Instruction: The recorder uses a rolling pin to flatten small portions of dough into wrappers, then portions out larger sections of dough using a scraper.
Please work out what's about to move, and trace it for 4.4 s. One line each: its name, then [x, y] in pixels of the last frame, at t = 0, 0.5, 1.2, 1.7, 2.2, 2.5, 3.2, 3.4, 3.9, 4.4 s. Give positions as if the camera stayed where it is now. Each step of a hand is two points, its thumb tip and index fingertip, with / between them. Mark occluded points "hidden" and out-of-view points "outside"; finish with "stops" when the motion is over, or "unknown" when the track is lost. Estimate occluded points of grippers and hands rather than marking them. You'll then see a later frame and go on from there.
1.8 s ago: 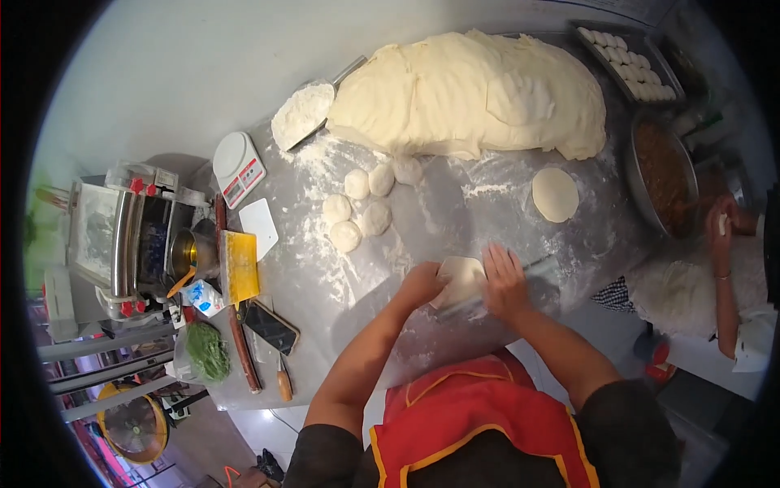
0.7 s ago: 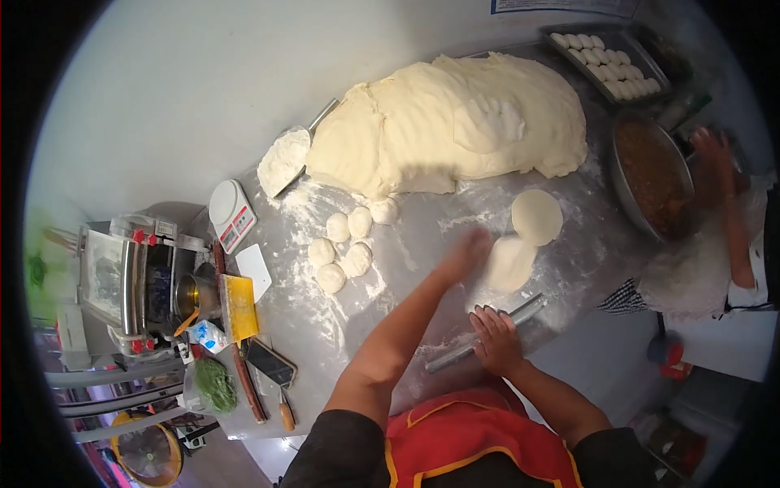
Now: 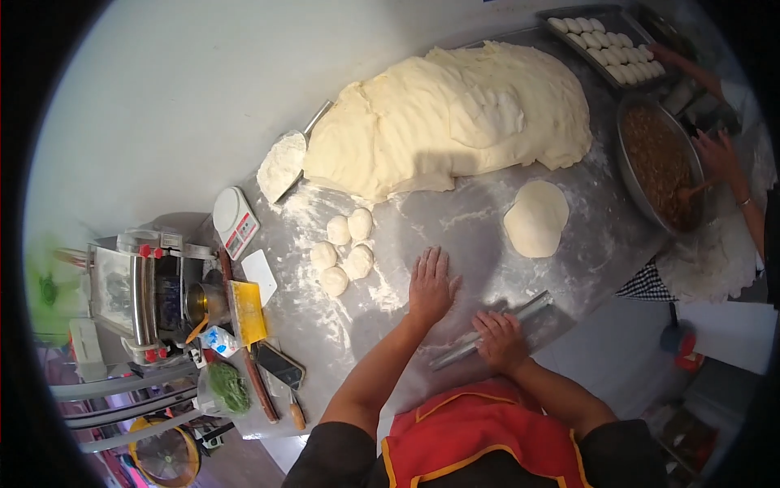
metal rolling pin: [492, 331] [488, 330] [477, 295] [474, 294] [499, 316] [502, 314] [490, 275] [497, 323] [496, 318] [492, 318]
small dough portion: hidden hidden [457, 298] [457, 286] [456, 290] [472, 298] [464, 276] [444, 300] [449, 300] [443, 304]
left hand: [455, 278]/[444, 255] [460, 265]/[445, 236] [447, 284]/[425, 258] [452, 287]/[429, 258] [450, 275]/[444, 260] [462, 297]/[460, 283] [461, 273]/[458, 262] [438, 283]/[438, 277] stops
right hand: [478, 343]/[475, 320] [477, 344]/[474, 322] [495, 280]/[499, 253] [489, 290]/[495, 260] [516, 321]/[511, 305] [489, 297]/[498, 272] [464, 244]/[478, 218] [485, 326]/[491, 299] [482, 313]/[488, 288] [477, 322]/[483, 294]

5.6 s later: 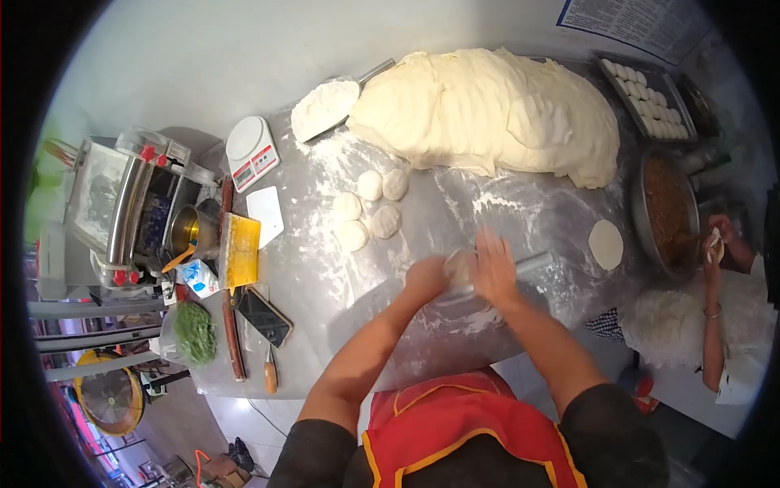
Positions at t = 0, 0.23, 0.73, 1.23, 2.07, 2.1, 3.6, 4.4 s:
metal rolling pin: [491, 279] [489, 287] [487, 285] [486, 279] [491, 314] [490, 313] [485, 306] [497, 240]
small dough portion: [456, 273] [451, 274] [453, 273] [455, 270] [531, 261] [543, 250] [574, 225] [574, 225]
small dough portion: [384, 221] [384, 221] [384, 221] [384, 221] [384, 221] [384, 221] [474, 274] [482, 252]
left hand: [456, 272]/[449, 270] [449, 263]/[439, 261] [449, 258]/[442, 256] [451, 259]/[444, 254] [512, 246]/[510, 237] [526, 233]/[524, 225] [465, 273]/[468, 258] [478, 201]/[461, 168]
right hand: [470, 254]/[480, 229] [469, 268]/[479, 239] [467, 269]/[478, 238] [463, 257]/[473, 226] [470, 335]/[475, 308] [470, 332]/[475, 305] [504, 308]/[503, 292] [517, 203]/[532, 177]

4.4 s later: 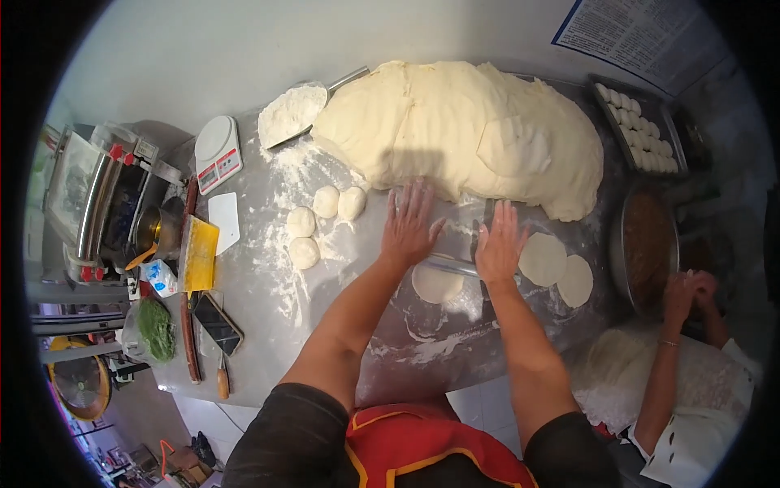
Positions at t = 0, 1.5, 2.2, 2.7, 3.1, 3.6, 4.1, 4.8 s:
metal rolling pin: [458, 266] [460, 346] [455, 314] [451, 312] [446, 331] [443, 329] [440, 328] [438, 292]
small dough portion: [438, 279] [432, 313] [422, 311] [417, 308] [411, 315] [401, 317] [387, 320] [414, 306]
left hand: [442, 223]/[427, 187] [427, 309]/[422, 284] [424, 302]/[420, 289] [418, 296]/[412, 290] [401, 306]/[400, 304] [391, 295]/[385, 287] [385, 297]/[377, 286] [412, 289]/[407, 281]
right hand: [484, 229]/[503, 203] [455, 343]/[470, 321] [440, 290]/[455, 265] [431, 282]/[446, 257] [431, 325]/[445, 300] [418, 322]/[435, 297] [416, 325]/[432, 298] [412, 264]/[427, 238]

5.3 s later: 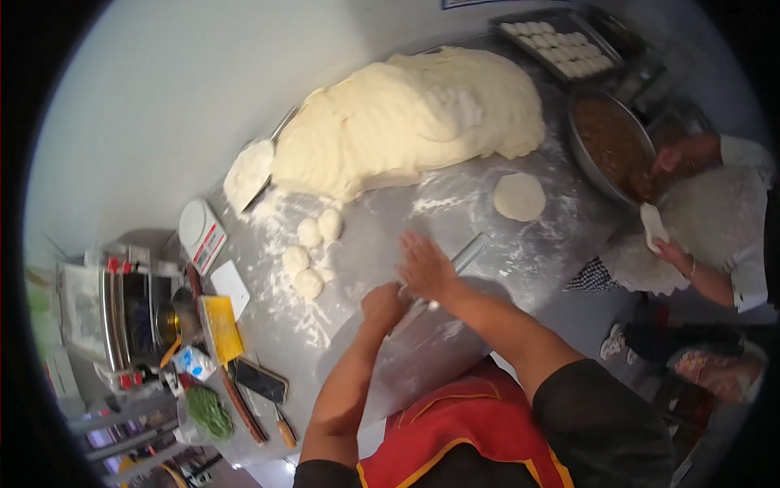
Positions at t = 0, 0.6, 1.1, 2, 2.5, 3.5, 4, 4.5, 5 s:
metal rolling pin: [439, 282] [466, 317] [465, 315] [468, 312] [466, 312] [439, 289] [443, 299] [465, 313] [451, 282]
small dough portion: [412, 301] [486, 208] stops
small dough portion: [330, 224] [331, 219] [350, 252] [389, 316] [355, 316] [420, 296] [420, 285] [412, 291] [422, 293]
left hand: [406, 295]/[400, 288] [339, 225]/[325, 211] [429, 279]/[420, 255] [367, 289]/[366, 285] [369, 321]/[354, 314] [410, 290]/[383, 267] [425, 327]/[400, 302] [402, 277]/[393, 268] [421, 278]/[416, 271]
right hand: [407, 270]/[407, 242] [451, 338]/[448, 312] [451, 334]/[448, 310] [455, 328]/[450, 304] [456, 326]/[449, 304] [449, 273]/[449, 244] [457, 315]/[457, 281] [484, 312]/[476, 298] [422, 261]/[422, 233]

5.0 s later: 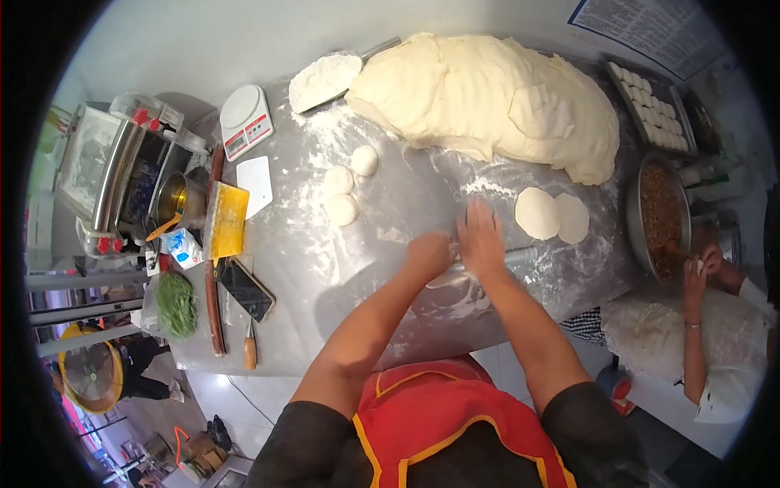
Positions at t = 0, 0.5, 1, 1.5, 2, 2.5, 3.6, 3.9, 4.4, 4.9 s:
metal rolling pin: [475, 266] [473, 269] [471, 270] [468, 273] [464, 273] [461, 274] [464, 303] stops
small dough portion: [448, 265] [451, 271] [443, 272] [442, 266] [436, 269] [430, 265] [421, 279] [535, 214] stops
left hand: [450, 250]/[447, 242] [455, 251]/[452, 245] [447, 253]/[444, 247] [446, 257]/[441, 246] [438, 258]/[431, 252] [432, 250]/[425, 246] [424, 265]/[425, 258] [438, 200]/[431, 183] [429, 255]/[424, 229] [459, 245]/[446, 207]
right hand: [457, 235]/[468, 209] [457, 235]/[472, 211] [454, 244]/[467, 219] [452, 243]/[464, 217] [448, 247]/[460, 219] [445, 253]/[456, 225] [448, 316]/[456, 283] [453, 320]/[457, 291] [452, 317]/[453, 292] [448, 322]/[448, 298]

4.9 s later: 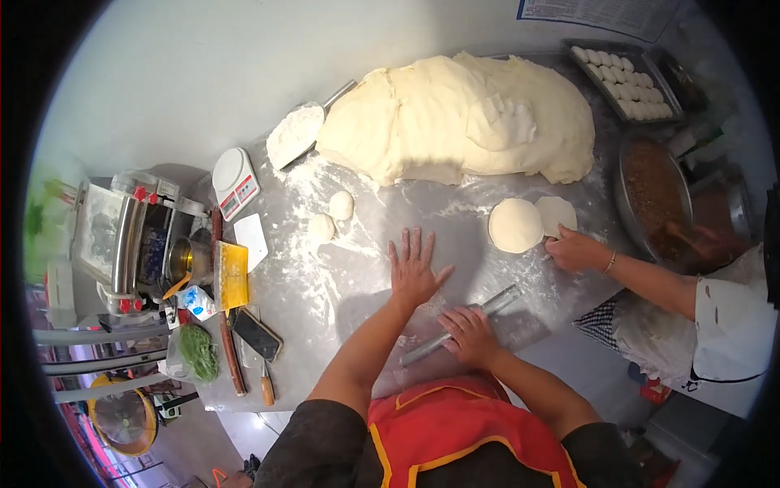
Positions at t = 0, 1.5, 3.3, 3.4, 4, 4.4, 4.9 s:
metal rolling pin: [461, 326] [447, 292] [458, 328] [456, 303] [444, 283] [449, 294] [444, 293]
small dough portion: hidden [433, 276] [418, 309] [418, 301] [416, 301] stops
left hand: [447, 267]/[429, 232] [424, 292]/[406, 263] [412, 297]/[404, 292] [417, 297]/[412, 289] [428, 282]/[419, 279] [411, 290]/[407, 290] [409, 291]/[407, 288]
right hand: [446, 343]/[442, 320] [463, 304]/[465, 280] [444, 315]/[448, 287] [434, 288]/[442, 260] [419, 260]/[427, 232] [419, 275]/[428, 246] [417, 278]/[423, 251]

